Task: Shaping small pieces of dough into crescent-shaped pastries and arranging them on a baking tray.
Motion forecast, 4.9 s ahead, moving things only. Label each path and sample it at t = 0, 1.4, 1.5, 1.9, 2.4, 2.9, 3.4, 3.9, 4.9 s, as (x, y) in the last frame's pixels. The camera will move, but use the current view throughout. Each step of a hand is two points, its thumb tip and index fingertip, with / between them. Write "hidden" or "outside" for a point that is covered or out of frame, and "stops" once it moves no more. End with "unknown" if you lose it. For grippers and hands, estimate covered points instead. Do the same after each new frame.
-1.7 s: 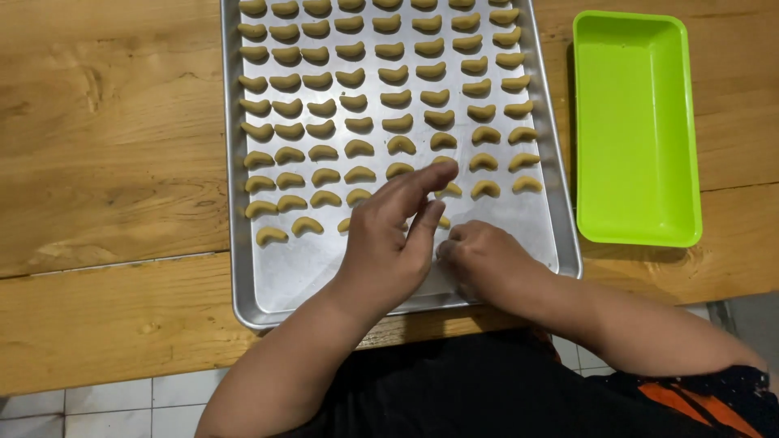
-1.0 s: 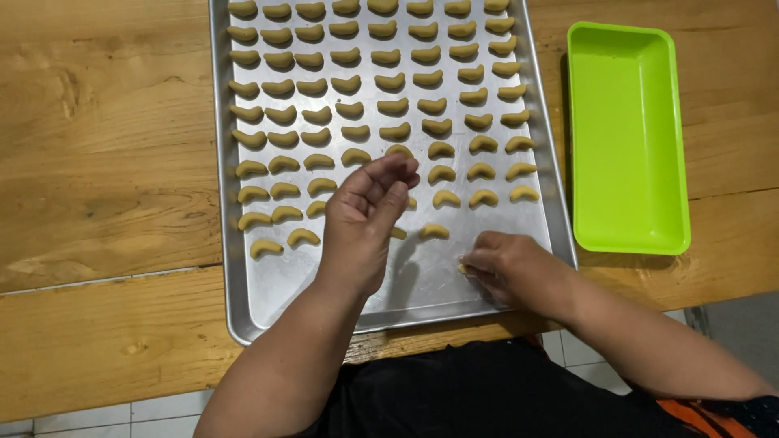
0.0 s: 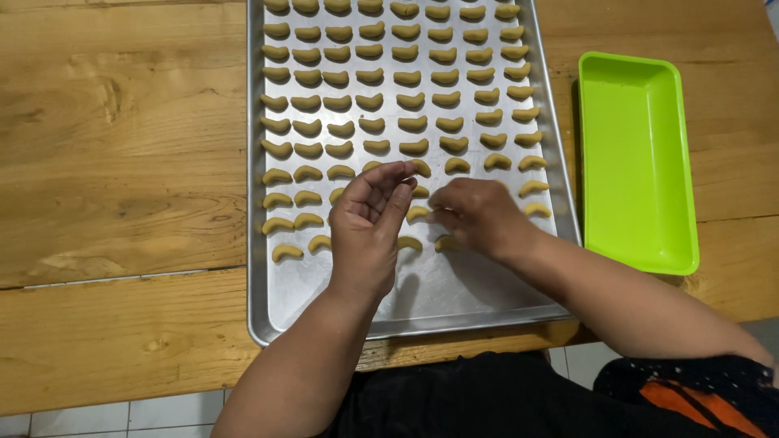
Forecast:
left hand: (406, 185)/(404, 163) (338, 168)/(453, 149) (362, 361)/(349, 197) (322, 228)/(422, 176) (319, 199)/(436, 140) (349, 208)/(439, 142) (335, 216)/(413, 181) (340, 229)/(404, 151) (322, 203)/(407, 154)
right hand: (430, 212)/(433, 207) (384, 270)/(384, 133) (379, 307)/(373, 169) (367, 372)/(353, 223) (411, 258)/(430, 130) (384, 216)/(421, 140) (403, 361)/(389, 227) (412, 251)/(433, 115) (411, 263)/(407, 224)

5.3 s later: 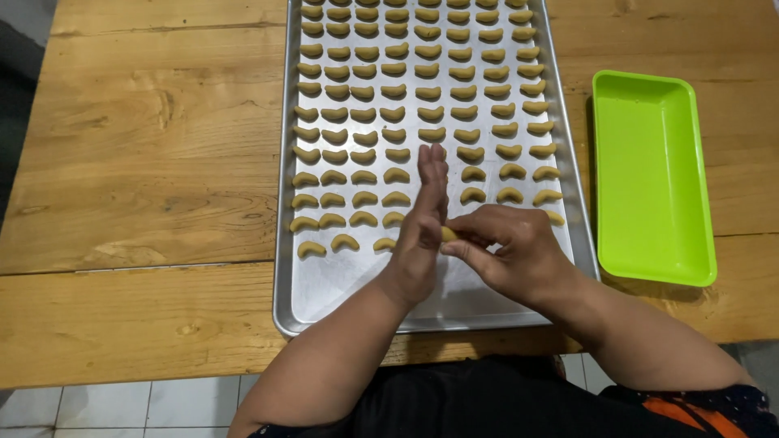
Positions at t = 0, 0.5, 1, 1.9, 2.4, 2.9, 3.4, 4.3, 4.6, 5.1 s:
crescent dough piece: (448, 234) (475, 214) (471, 219) hidden hidden hidden hidden hidden hidden hidden
crescent dough piece: hidden (434, 217) (434, 217) (407, 221) hidden hidden hidden hidden hidden (423, 231)
left hand: (420, 220)/(426, 148) (385, 194)/(381, 148) (382, 179)/(372, 160) (375, 176)/(431, 159) (383, 299)/(391, 146) (348, 194)/(414, 160) (369, 197)/(453, 144) (363, 212)/(428, 162) (386, 223)/(439, 123) (351, 183)/(445, 149)
right hand: (445, 243)/(443, 222) (481, 220)/(481, 201) (478, 226)/(477, 209) (396, 241)/(402, 209) (394, 279)/(386, 166) (383, 316)/(392, 188) (424, 239)/(453, 116) (389, 249)/(434, 147) (378, 235)/(434, 143) (440, 226)/(446, 128)

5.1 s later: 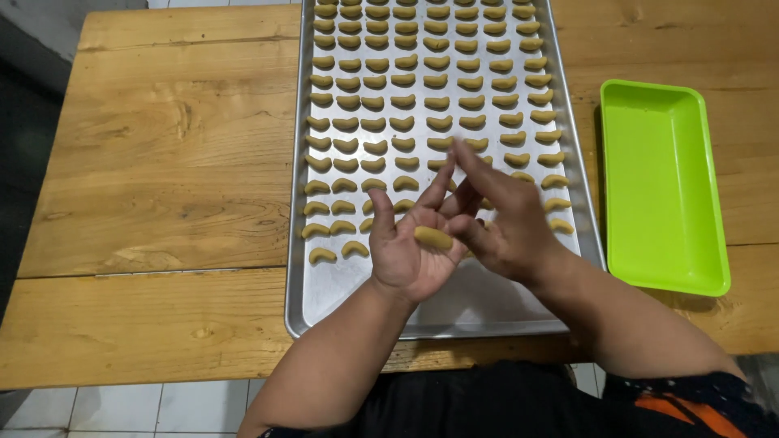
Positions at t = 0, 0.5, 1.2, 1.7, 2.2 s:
crescent dough piece: (433, 237) (458, 253) (444, 230) (450, 233) (450, 233)
left hand: (363, 191)/(455, 158) (446, 224)/(455, 158) (339, 177)/(303, 149) (359, 175)/(329, 152) (257, 177)/(236, 170)
right hand: (451, 233)/(457, 137) (462, 258)/(454, 242) (452, 234)/(451, 224) (473, 221)/(469, 198) (497, 190)/(493, 185)

